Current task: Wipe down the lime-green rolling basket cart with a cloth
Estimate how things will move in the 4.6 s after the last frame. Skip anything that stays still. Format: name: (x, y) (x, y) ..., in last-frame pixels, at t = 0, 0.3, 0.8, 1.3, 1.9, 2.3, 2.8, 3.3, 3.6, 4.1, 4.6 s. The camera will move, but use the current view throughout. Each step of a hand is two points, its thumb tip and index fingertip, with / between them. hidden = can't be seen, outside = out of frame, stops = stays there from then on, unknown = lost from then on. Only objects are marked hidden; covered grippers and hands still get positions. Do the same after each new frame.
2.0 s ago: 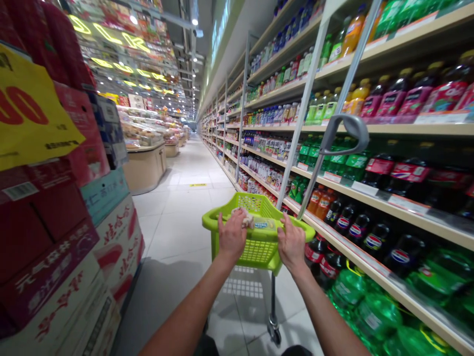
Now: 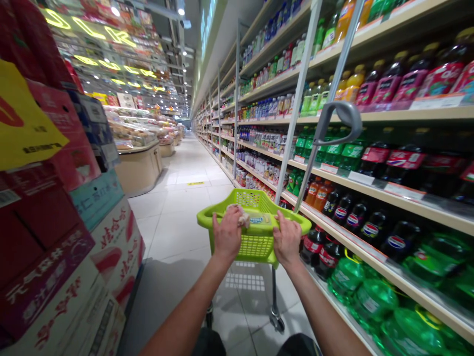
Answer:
lime-green rolling basket cart: (251, 225) (251, 225) (250, 225) (248, 225) (251, 224) (257, 223) (250, 225) (245, 232) (245, 234) (247, 235) (252, 235)
small whitish cloth: (239, 216) (246, 219) (239, 219) (219, 218) (225, 214) (255, 227) (245, 227) (261, 230) (261, 230) (240, 234) (233, 235)
left hand: (239, 222)/(244, 214) (242, 228)/(249, 220) (235, 229)/(241, 221) (218, 228)/(223, 220) (219, 217)/(224, 210) (251, 231)/(257, 225) (242, 234)/(248, 225) (256, 235)/(262, 227) (255, 235)/(260, 229) (239, 241)/(244, 232) (232, 242)/(238, 233)
right hand: (276, 227)/(276, 211) (279, 229)/(279, 212) (279, 229)/(279, 212) (282, 229)/(281, 213) (277, 228)/(276, 215) (291, 222)/(286, 211) (289, 226)/(282, 219) (296, 232)/(288, 229) (297, 237)/(291, 233) (315, 239)/(309, 232) (318, 237)/(312, 231)

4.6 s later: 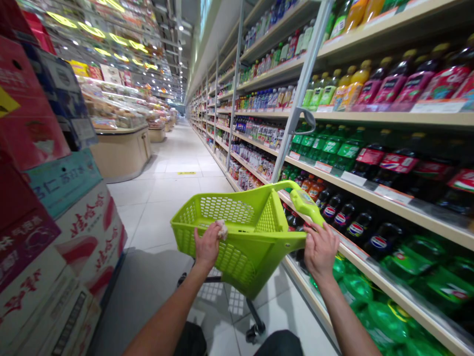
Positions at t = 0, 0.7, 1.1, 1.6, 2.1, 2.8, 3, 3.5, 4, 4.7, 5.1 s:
small whitish cloth: (221, 229) (213, 234) (199, 231) (226, 234) (252, 235) (257, 233) (269, 233) (295, 233) (283, 229) (287, 243) (279, 246)
left hand: (220, 237)/(227, 228) (204, 242)/(212, 232) (196, 239)/(201, 229) (217, 242)/(226, 232) (243, 243)/(252, 233) (249, 238)/(257, 229) (263, 243)/(272, 234) (289, 243)/(297, 234) (271, 245)/(272, 223) (242, 245)/(243, 223) (245, 248)/(245, 225)
right hand: (310, 236)/(304, 230) (271, 245)/(269, 235) (269, 245)/(268, 235) (269, 244)/(267, 234) (289, 240)/(288, 229) (285, 243)/(284, 230) (300, 240)/(300, 226) (311, 239)/(309, 225) (282, 237)/(280, 221) (293, 256)/(282, 248) (282, 262)/(271, 253)

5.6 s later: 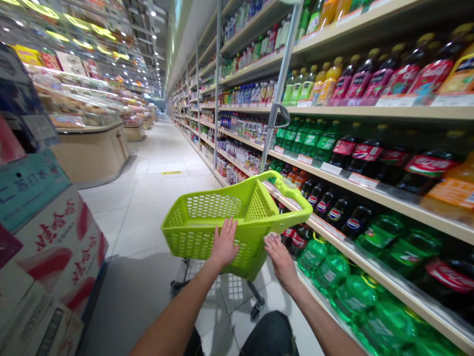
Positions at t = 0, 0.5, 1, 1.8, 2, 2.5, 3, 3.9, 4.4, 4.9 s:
lime-green rolling basket cart: (229, 225) (230, 226) (230, 227) (233, 224) (235, 226) (239, 227) (238, 228) (236, 226) stops
small whitish cloth: (271, 239) (282, 221) (268, 241) (257, 223) (243, 241) (232, 241) (214, 247) (206, 241) (217, 244) (234, 244)
right hand: (274, 253)/(263, 246) (281, 237)/(273, 226) (273, 255)/(262, 246) (257, 243)/(249, 233) (246, 253)/(237, 246) (234, 255)/(225, 250) (213, 259)/(205, 256) (207, 256)/(197, 252) (219, 256)/(211, 252) (237, 255)/(227, 252)

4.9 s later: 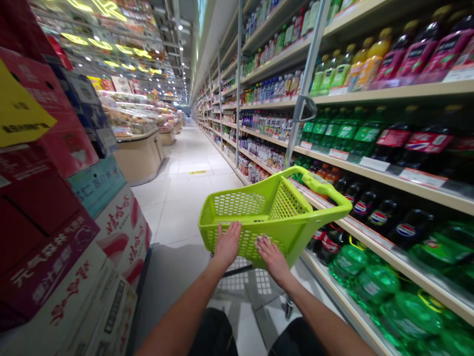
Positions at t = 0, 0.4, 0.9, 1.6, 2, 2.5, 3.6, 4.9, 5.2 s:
small whitish cloth: (261, 241) (265, 232) (279, 238) (307, 226) (301, 246) (317, 230) (281, 247) (245, 243) (227, 233)
left hand: (232, 239)/(242, 225) (246, 238)/(255, 224) (257, 239)/(266, 222) (273, 243)/(282, 222) (274, 243)/(284, 222) (269, 243)/(275, 219) (240, 247)/(244, 223) (212, 246)/(216, 225) (206, 247)/(214, 228)
right hand: (264, 253)/(254, 248) (270, 245)/(261, 239) (284, 251)/(273, 244) (315, 246)/(304, 233) (314, 262)/(299, 252) (317, 248)/(305, 238) (284, 260)/(273, 253) (246, 256)/(237, 253) (232, 250)/(224, 246)

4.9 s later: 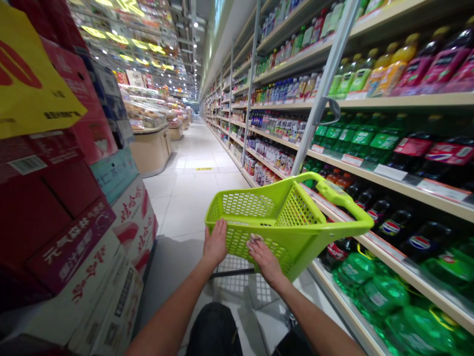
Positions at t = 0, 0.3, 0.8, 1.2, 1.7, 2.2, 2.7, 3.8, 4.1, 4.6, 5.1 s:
lime-green rolling basket cart: (273, 227) (274, 228) (275, 230) (276, 231) (278, 232) (272, 231) (277, 226) (269, 223) (265, 221) (266, 224) (270, 229)
small whitish cloth: (254, 241) (238, 230) (230, 227) (213, 233) (235, 233) (246, 237) (260, 239) (309, 241) (321, 248) (325, 214) (321, 215)
left hand: (222, 242)/(226, 222) (217, 242)/(224, 224) (202, 244)/(212, 224) (205, 244)/(211, 224) (218, 244)/(221, 223) (234, 242)/(236, 226) (235, 242)/(244, 225) (274, 240)/(282, 223) (284, 243)/(294, 222) (284, 249)/(293, 224) (290, 245)/(297, 225)
right hand: (255, 255)/(246, 251) (243, 247)/(234, 243) (231, 247)/(224, 243) (214, 256)/(207, 252) (238, 252)/(227, 247) (254, 255)/(240, 250) (264, 250)/(255, 244) (315, 260)/(303, 250) (330, 259)/(316, 249) (329, 230)/(314, 219) (329, 229)/(318, 212)

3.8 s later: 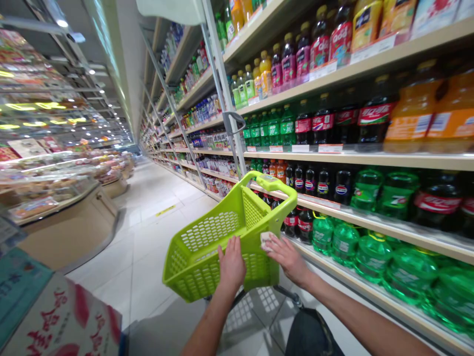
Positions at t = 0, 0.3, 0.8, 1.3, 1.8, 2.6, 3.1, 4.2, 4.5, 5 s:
small whitish cloth: (267, 240) (277, 242) (264, 211) (261, 215) (244, 231) (219, 255) (240, 247) (227, 256) (185, 278) (178, 281)
left hand: (236, 260)/(239, 237) (246, 257)/(248, 230) (248, 263)/(248, 233) (250, 257)/(251, 232) (278, 218)/(281, 215) (217, 264)/(224, 250) (243, 251)/(241, 242) (221, 266)/(227, 250) (185, 283)/(189, 267) (175, 291)/(178, 273)
right hand: (277, 256)/(265, 253) (286, 248)/(273, 246) (273, 224)/(259, 221) (272, 223)/(257, 213) (277, 212)/(268, 204) (262, 228)/(259, 226) (249, 238)/(246, 236) (247, 249)/(241, 242) stops

